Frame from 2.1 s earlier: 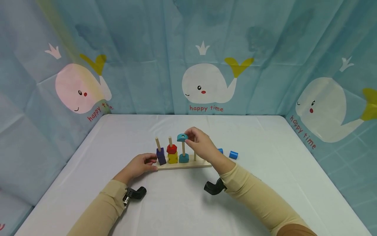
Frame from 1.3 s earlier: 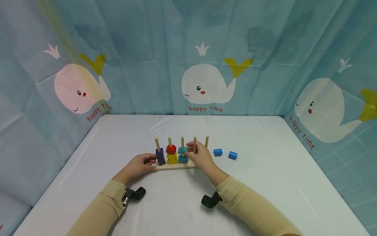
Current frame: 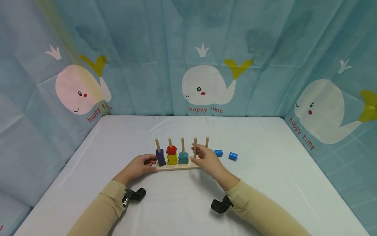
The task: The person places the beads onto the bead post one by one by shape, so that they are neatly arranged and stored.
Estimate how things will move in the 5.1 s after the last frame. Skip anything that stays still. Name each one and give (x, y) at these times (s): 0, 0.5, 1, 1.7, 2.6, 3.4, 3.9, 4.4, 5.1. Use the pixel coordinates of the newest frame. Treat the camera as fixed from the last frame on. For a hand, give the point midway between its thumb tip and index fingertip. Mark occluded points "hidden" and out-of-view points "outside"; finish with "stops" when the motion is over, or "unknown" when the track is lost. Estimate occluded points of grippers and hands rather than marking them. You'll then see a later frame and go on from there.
blue cylinder bead: (233, 156) (233, 156) (233, 156) (233, 154) (212, 128) (196, 134) (195, 142) (195, 153) (194, 159)
right hand: (187, 153) (208, 150) (226, 149) (228, 154) (206, 129) (191, 137) (191, 145) (191, 155) (193, 160)

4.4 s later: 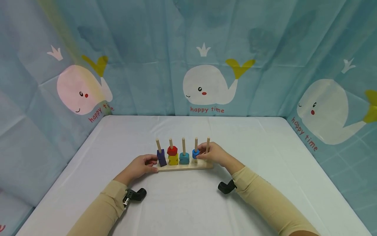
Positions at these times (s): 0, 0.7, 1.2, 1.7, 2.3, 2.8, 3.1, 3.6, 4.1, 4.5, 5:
blue cylinder bead: (220, 154) (220, 154) (220, 154) (220, 154) (220, 155) (219, 144) (216, 133) (207, 126) (197, 134) (196, 138) (196, 147)
right hand: (192, 156) (194, 160) (202, 154) (213, 151) (213, 156) (213, 144) (211, 133) (202, 125) (193, 133) (192, 137) (192, 147)

